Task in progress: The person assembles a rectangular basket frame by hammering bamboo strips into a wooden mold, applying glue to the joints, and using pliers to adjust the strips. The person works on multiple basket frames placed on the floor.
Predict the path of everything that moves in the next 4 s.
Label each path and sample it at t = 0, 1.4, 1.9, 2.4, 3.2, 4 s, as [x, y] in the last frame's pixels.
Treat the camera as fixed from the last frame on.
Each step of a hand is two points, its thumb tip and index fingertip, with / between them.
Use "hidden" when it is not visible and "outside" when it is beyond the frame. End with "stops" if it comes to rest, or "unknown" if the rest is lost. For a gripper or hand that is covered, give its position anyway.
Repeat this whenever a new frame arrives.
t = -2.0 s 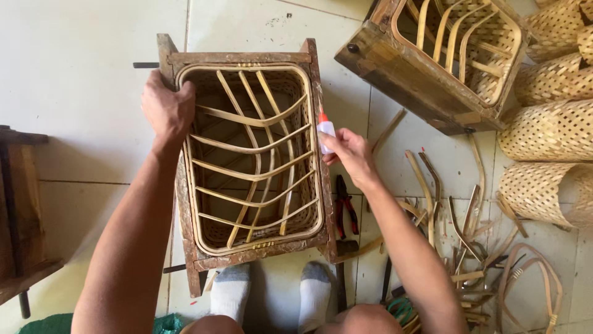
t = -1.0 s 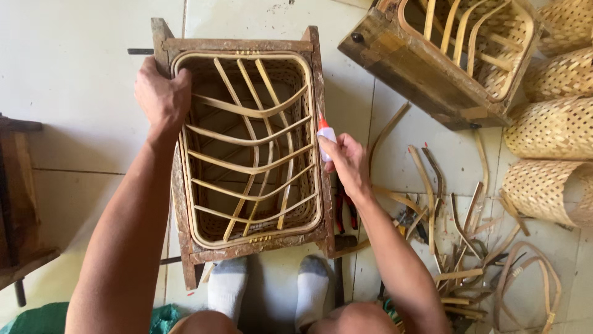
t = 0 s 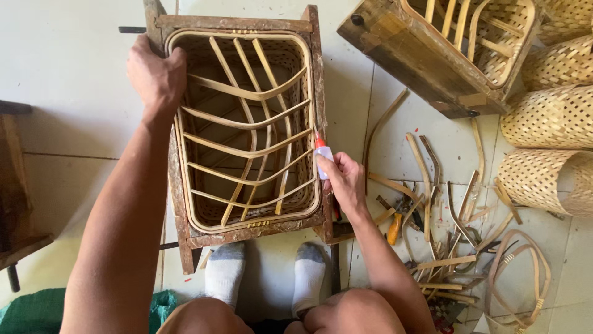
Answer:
small glue bottle with red nozzle: [323, 158] [329, 216] [333, 228] [345, 235] [342, 231] [308, 233]
wooden mold holding a bamboo basket frame: [246, 130] [245, 136] [250, 136] [253, 138] [257, 135] [262, 139]
left hand: [169, 57]/[164, 51] [166, 154]/[162, 135] [219, 246]/[178, 217] [227, 254]/[179, 216] [231, 252]/[183, 216] [225, 247]/[191, 208]
right hand: [322, 159]/[324, 168] [328, 219]/[328, 225] [331, 230]/[332, 238] [345, 248]/[352, 224] [348, 238]/[348, 220] [314, 240]/[311, 224]

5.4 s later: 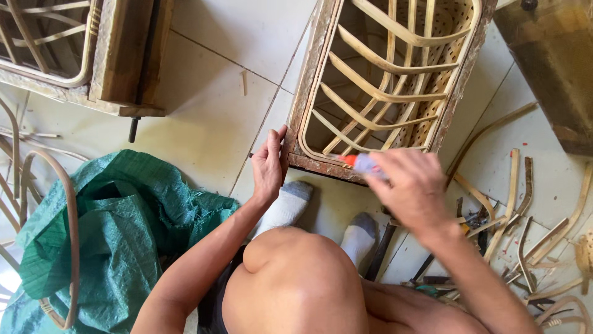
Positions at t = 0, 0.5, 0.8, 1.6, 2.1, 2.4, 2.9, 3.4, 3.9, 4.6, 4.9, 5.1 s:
small glue bottle with red nozzle: [363, 164] [331, 99] [321, 92] [337, 49] [335, 51] [346, 14] [348, 12] [346, 4] outside outside outside outside
wooden mold holding a bamboo basket frame: [389, 79] [393, 74] [391, 72] [388, 73] [392, 70] [389, 71] [389, 69] [388, 71] [385, 70] [380, 69] stops
right hand: [367, 177]/[372, 156] [340, 89]/[331, 81] [332, 82]/[319, 76] [347, 33]/[336, 29] [348, 38]/[337, 35] outside outside outside outside outside outside outside

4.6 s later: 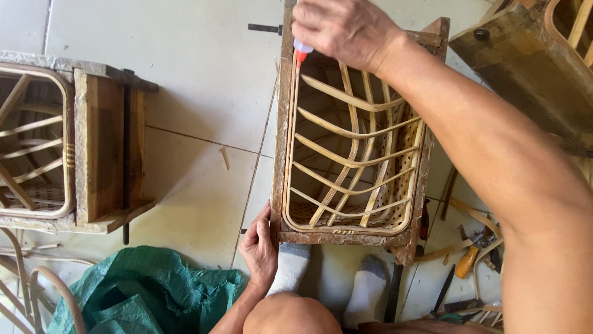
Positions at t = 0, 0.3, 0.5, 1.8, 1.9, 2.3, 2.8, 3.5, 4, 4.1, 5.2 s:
small glue bottle with red nozzle: [303, 46] [325, 27] [320, 25] [377, 39] [381, 42] [396, 44] [413, 48] [444, 55] [461, 74] [459, 94] [434, 113]
wooden mold holding a bamboo basket frame: [357, 139] [356, 140] [356, 138] [356, 137] [355, 136] [353, 138] [348, 139] [347, 140] [338, 137] stops
left hand: [263, 221]/[269, 208] [263, 220]/[270, 208] [263, 221]/[270, 207] [264, 218]/[270, 206] [263, 217]/[270, 205] [262, 218]/[268, 206] [260, 217]/[264, 204] [258, 215]/[260, 204] stops
right hand: [310, 20]/[313, 26] [337, 1]/[337, 9] [338, 3]/[333, 8] [386, 44]/[389, 32] [389, 51]/[395, 34] [404, 53]/[409, 41] [422, 56]/[427, 41] [451, 59]/[460, 48] [450, 86]/[465, 73] [446, 112]/[449, 108] [437, 114]/[431, 126]

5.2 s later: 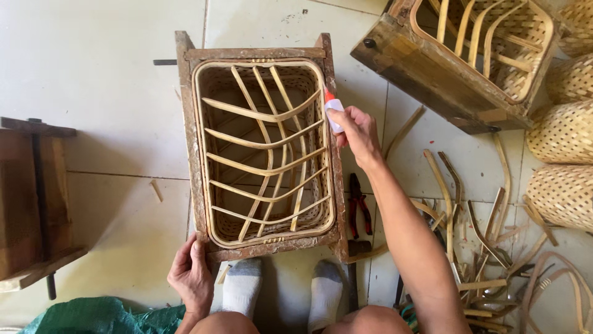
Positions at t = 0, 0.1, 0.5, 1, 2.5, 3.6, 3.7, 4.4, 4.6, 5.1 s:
small glue bottle with red nozzle: [335, 112] [334, 110] [342, 144] [342, 161] [346, 222] [348, 261] [347, 258] [344, 235] [341, 234] [322, 253]
wooden mold holding a bamboo basket frame: [264, 152] [265, 152] [264, 152] [267, 155] [267, 159] [260, 155] [257, 158] [261, 164] stops
left hand: [197, 245]/[196, 234] [197, 245]/[196, 234] [196, 243]/[195, 233] [197, 245]/[197, 236] [198, 249]/[200, 241] [171, 239]/[174, 233] [164, 240]/[167, 235] [279, 247]/[281, 256] [277, 248]/[279, 256] [267, 245]/[272, 254]
right hand: [335, 113]/[337, 124] [334, 110]/[336, 122] [340, 146]/[339, 152] [341, 160]/[343, 169] [344, 224]/[346, 233] [346, 275]/[353, 255] [344, 270]/[352, 249] [353, 242]/[348, 224] [354, 241]/[347, 224] [325, 261]/[324, 244]

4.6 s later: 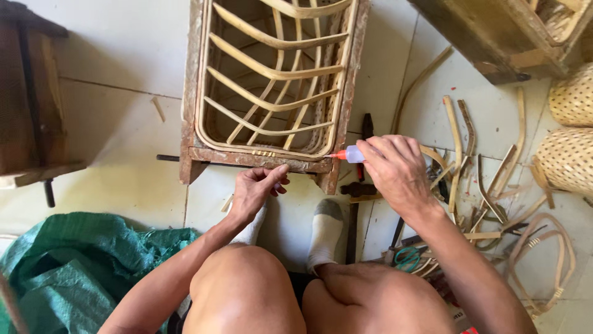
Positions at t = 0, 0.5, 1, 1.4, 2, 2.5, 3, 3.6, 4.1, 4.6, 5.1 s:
small glue bottle with red nozzle: [353, 154] [332, 169] [325, 169] [310, 164] [285, 165] [272, 155] [241, 50] [191, 39] [174, 42] outside [195, 2]
wooden mold holding a bamboo basket frame: [274, 63] [274, 63] [274, 63] [274, 63] [274, 63] [274, 63] [265, 50] [246, 45] [244, 42] [239, 42] [239, 40]
left hand: [282, 169]/[283, 180] [272, 165]/[276, 178] [267, 165]/[272, 178] [261, 164]/[266, 178] [253, 163]/[261, 173] [254, 185]/[252, 187] [201, 166]/[183, 128] [174, 123]/[149, 103] [181, 116]/[146, 102] [177, 115]/[144, 104] [175, 113]/[146, 104]
right hand: [365, 163]/[361, 142] [333, 179]/[335, 159] [329, 178]/[329, 160] [315, 173]/[314, 155] [291, 173]/[289, 155] [277, 162]/[274, 144] [253, 68]/[235, 45] [205, 27]/[175, 13] [184, 21]/[160, 17] outside outside

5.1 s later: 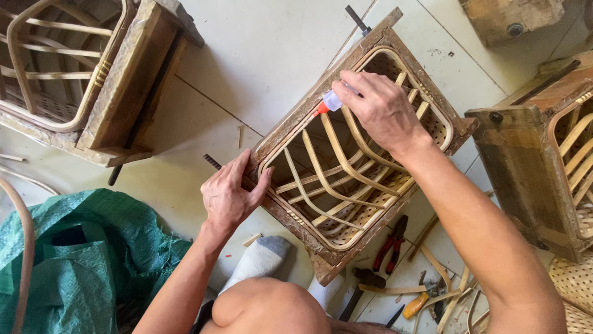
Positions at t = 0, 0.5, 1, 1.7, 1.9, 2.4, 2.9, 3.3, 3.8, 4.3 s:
small glue bottle with red nozzle: [333, 100] [336, 94] [352, 81] [369, 68] [371, 64] [401, 43] [416, 41] [477, 205] [457, 194] [428, 105]
wooden mold holding a bamboo basket frame: [354, 148] [356, 148] [357, 147] [356, 149] [356, 148] [353, 146] [359, 150] [362, 157] [357, 163] [360, 164]
left hand: [268, 171]/[248, 151] [268, 169]/[249, 151] [269, 170]/[250, 151] [268, 168]/[250, 149] [268, 168]/[250, 149] [267, 166]/[250, 148] [269, 167]/[251, 149] [269, 169]/[252, 152] [256, 189]/[248, 181] [253, 184]/[251, 177]
right hand: [347, 91]/[339, 83] [349, 79]/[345, 73] [367, 69]/[359, 63] [385, 57]/[377, 53] [387, 55]/[381, 48] [421, 31]/[415, 27] [430, 33]/[428, 29] [459, 211]/[468, 204] [445, 201]/[468, 189] [423, 118]/[438, 102]

